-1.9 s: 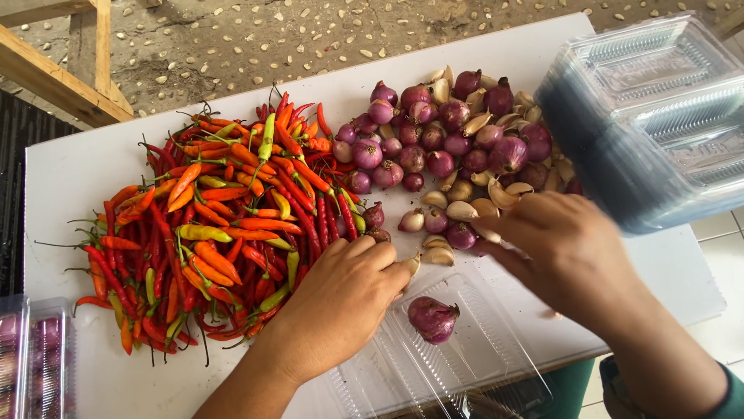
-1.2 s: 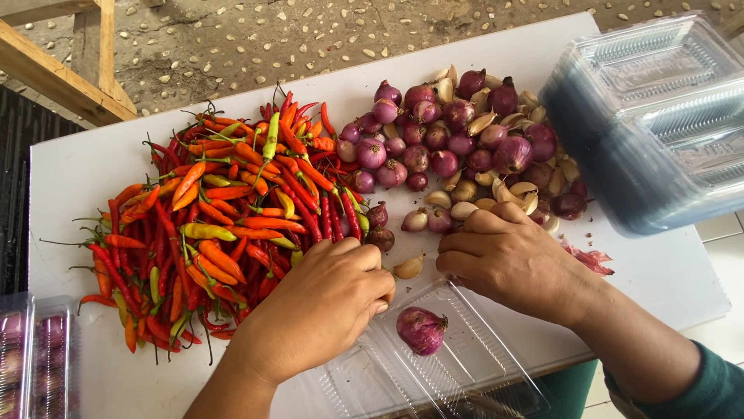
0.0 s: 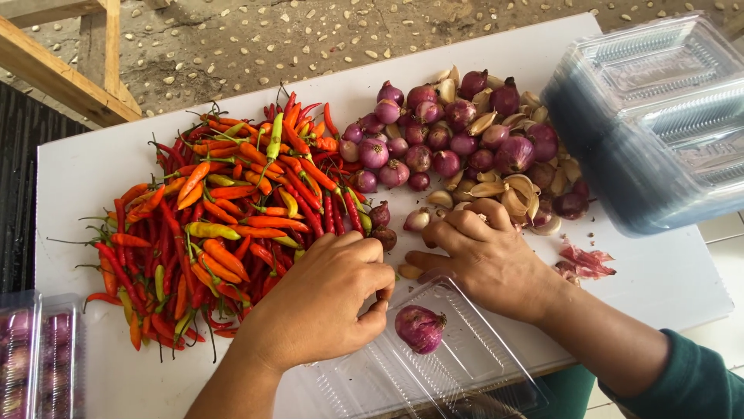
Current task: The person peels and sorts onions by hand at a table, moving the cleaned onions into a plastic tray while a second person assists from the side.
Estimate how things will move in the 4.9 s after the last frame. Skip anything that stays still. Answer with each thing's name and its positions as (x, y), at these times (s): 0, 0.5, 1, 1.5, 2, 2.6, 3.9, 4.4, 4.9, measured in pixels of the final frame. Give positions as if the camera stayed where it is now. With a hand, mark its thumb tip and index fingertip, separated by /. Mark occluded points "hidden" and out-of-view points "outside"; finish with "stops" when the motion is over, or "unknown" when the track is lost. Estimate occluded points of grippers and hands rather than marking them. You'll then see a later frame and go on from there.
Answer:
clear plastic clamshell tray: (416, 361) (428, 324) (413, 339) (424, 335) (425, 334) (415, 318) (421, 346) (402, 339) (405, 342)
pile of pink shallot peels: (584, 263) (584, 263) (584, 263) (568, 282) (570, 284) (594, 280) stops
left hand: (379, 304)/(374, 308) (396, 267)/(393, 267) (411, 345)/(428, 335) (406, 311)/(404, 324) (400, 309)/(407, 324) (429, 353)/(432, 366) (364, 284)/(364, 293) (344, 266)/(355, 276) (346, 264)/(354, 273)
right hand: (422, 266)/(409, 258) (510, 201)/(519, 175) (508, 313)/(506, 298) (556, 271)/(542, 253) (586, 278)/(563, 246) (525, 334)/(524, 310) (523, 341)/(512, 336) (482, 359)/(474, 353) (425, 254)/(416, 238)

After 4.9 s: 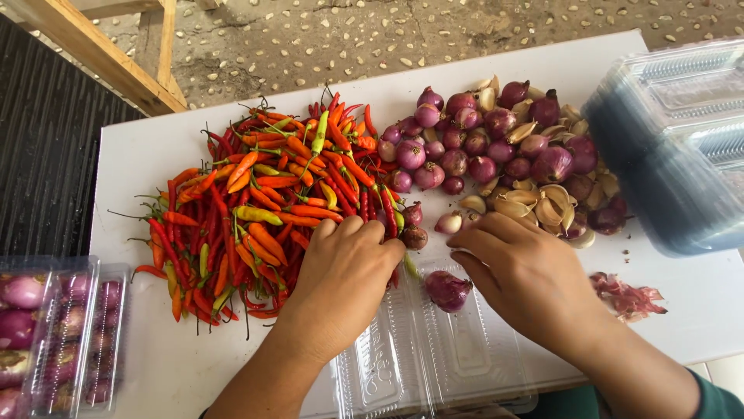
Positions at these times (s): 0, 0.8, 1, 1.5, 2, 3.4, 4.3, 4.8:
large purple shallot: (446, 290) (446, 290) (448, 293) (448, 298) (448, 306) (447, 303) (444, 299) (446, 296)
round reddish shallot: (429, 176) (436, 199) (463, 258) (479, 279) (469, 277) stops
small pinkish-purple shallot: (455, 163) (455, 163) (455, 163) (455, 163) (455, 163) hidden (484, 306) (462, 334)
left hand: (379, 258)/(386, 268) (405, 271)/(389, 257) (438, 289)/(403, 253) (446, 310)/(436, 287) (444, 310)/(439, 292) (454, 290)/(424, 275) (444, 316)/(422, 287) (443, 318)/(425, 285)
right hand: (459, 254)/(450, 238) (445, 217)/(437, 180) (465, 272)/(444, 237) (486, 290)/(477, 278) (466, 282)/(471, 258) (426, 226)/(444, 167) (482, 312)/(483, 306) (464, 350)/(504, 326)

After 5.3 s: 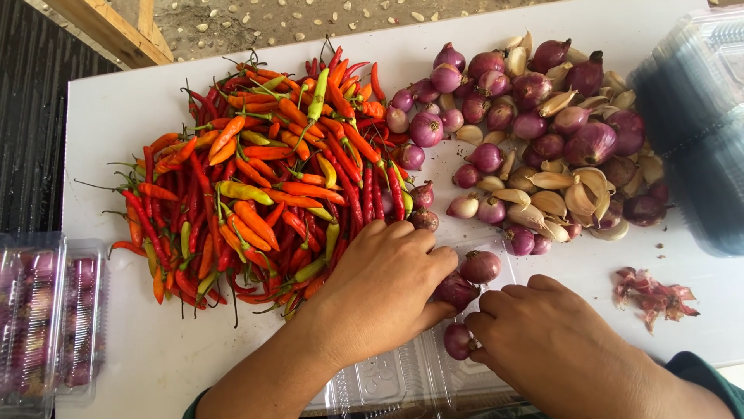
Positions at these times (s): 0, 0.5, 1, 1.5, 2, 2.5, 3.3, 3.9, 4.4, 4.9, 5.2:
small dark purple shallot: (520, 241) (520, 241) (520, 241) (520, 241) (521, 248) (482, 327) stops
small purple shallot with stem: (491, 211) (491, 211) (491, 211) (491, 211) (491, 211) (491, 211) (491, 211) (493, 214) (504, 264) (495, 300) (492, 298)
left hand: (453, 312)/(438, 276) (446, 308)/(435, 276) (449, 310)/(437, 274) (458, 339)/(441, 271) (452, 336)/(438, 277) (454, 333)/(438, 272) (459, 346)/(466, 331) (463, 346)/(480, 327) (461, 349)/(475, 333) stops
right hand: (486, 343)/(491, 348) (462, 343)/(468, 327) (457, 359)/(472, 338) (464, 361)/(478, 323) (527, 259)/(520, 217) (489, 339)/(482, 316) (491, 339)/(492, 313) (502, 229)/(487, 192) (500, 282)/(506, 245) (547, 290)/(532, 273) (504, 316)/(502, 298)

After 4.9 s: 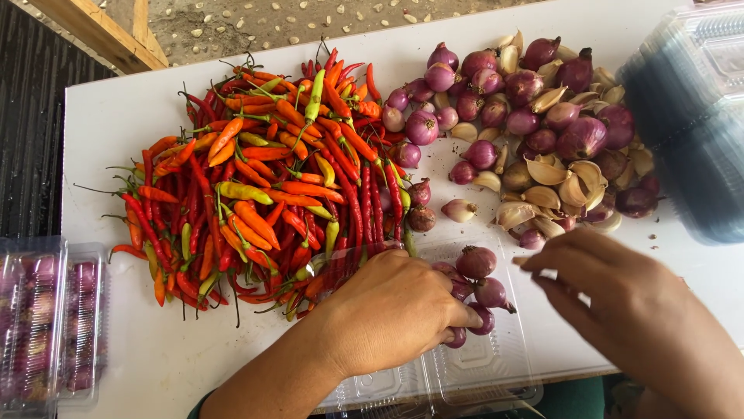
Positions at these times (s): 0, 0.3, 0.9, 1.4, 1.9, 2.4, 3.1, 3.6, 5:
left hand: (460, 342)/(479, 327) (460, 341)/(478, 326) (460, 341)/(481, 326) (461, 332)/(452, 316) (463, 303)/(456, 285) (452, 363)/(461, 291) (457, 334)/(459, 288) (450, 334)/(455, 288) (461, 333)/(464, 335)
right hand: (542, 282)/(527, 265) (501, 308)/(499, 291) (514, 300)/(499, 289) (487, 301)/(490, 287) (500, 298)/(488, 296) (474, 331)/(487, 295) (501, 299)/(487, 294) (498, 317)/(485, 295) (500, 304)/(482, 290)

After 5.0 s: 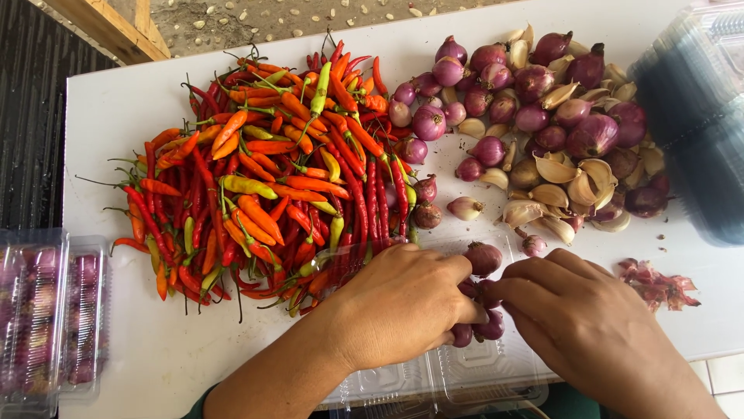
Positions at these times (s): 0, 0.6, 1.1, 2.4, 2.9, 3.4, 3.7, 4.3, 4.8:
pale white-pink shallot: (465, 207) (465, 207) (462, 210) (503, 364) (511, 365) stops
small dark red shallot: (470, 169) (470, 169) (470, 169) (470, 169) (470, 169) (467, 185) (470, 185) (560, 267) (499, 406)
round purple shallot: (489, 151) (489, 151) (489, 151) (489, 151) (489, 151) (494, 165) (502, 163) (585, 258) (485, 364)
left hand: (466, 332)/(469, 334) (464, 333)/(479, 273) (425, 222)/(414, 237) (414, 220)/(421, 216) (412, 220)/(419, 218) (411, 220)/(419, 221) (410, 219)/(418, 221) (487, 360)/(513, 372) (472, 319)/(488, 326)
right hand: (506, 303)/(488, 289) (499, 282)/(506, 250) (480, 214)/(469, 196) (514, 351)/(515, 354) (491, 189)/(468, 141) (477, 192)/(465, 173) (486, 191)/(479, 169) (566, 291)/(556, 238) (505, 415)/(474, 396)

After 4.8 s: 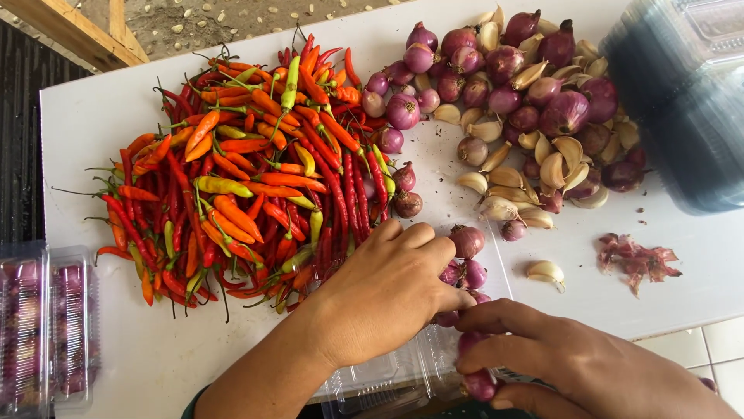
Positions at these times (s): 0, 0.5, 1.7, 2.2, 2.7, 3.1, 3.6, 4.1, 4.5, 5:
pale white-pink shallot: (492, 342) (492, 342) (492, 342) (498, 336) (502, 331) (499, 322) (496, 310) stops
small dark red shallot: (480, 383) (512, 373) (489, 371) (482, 353) (486, 340) stops
round purple shallot: (471, 345) (465, 340) (463, 340) (465, 340) hidden hidden hidden hidden (458, 334) (458, 334)
left hand: (456, 301)/(474, 308) (457, 305)/(475, 308) (464, 337)/(470, 310) (466, 336)/(471, 307) (461, 338)/(465, 331) (462, 340)/(466, 332) (464, 342)/(461, 331) (465, 341)/(463, 329) (442, 268)/(421, 268) (423, 266)/(401, 266)
right hand: (490, 392)/(460, 376) (518, 386)/(500, 364) (492, 383)/(471, 359) (486, 369)/(483, 349) (519, 352)/(513, 334) (511, 338)/(514, 339) (505, 323)/(505, 322) (491, 334)/(503, 325) (513, 323)/(500, 307) (516, 311)/(510, 292)

